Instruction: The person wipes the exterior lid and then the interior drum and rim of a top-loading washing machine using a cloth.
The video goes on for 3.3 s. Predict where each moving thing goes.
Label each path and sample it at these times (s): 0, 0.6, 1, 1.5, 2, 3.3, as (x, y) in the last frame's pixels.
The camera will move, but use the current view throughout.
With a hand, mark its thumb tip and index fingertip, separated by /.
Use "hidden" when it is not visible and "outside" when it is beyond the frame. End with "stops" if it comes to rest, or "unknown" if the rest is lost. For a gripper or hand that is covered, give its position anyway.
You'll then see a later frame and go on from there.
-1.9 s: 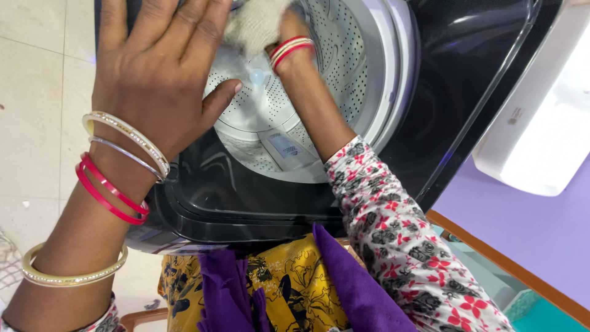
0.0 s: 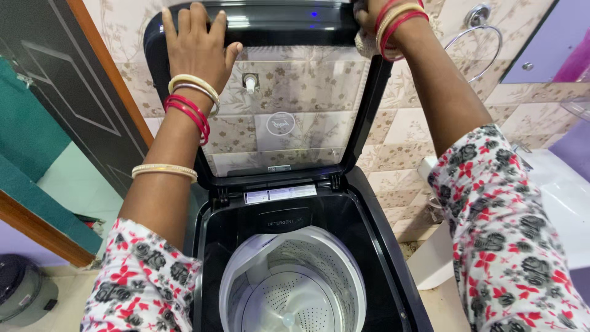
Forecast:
beige knitted cloth: hidden (467, 177) (393, 266) (366, 283) outside hidden
black-framed glass washing machine lid: (274, 101) (292, 185) (268, 220) (248, 217) (248, 217) hidden
left hand: (240, 46)/(220, 10) (259, 268)/(254, 247) outside/(236, 322) outside/(222, 324) outside outside

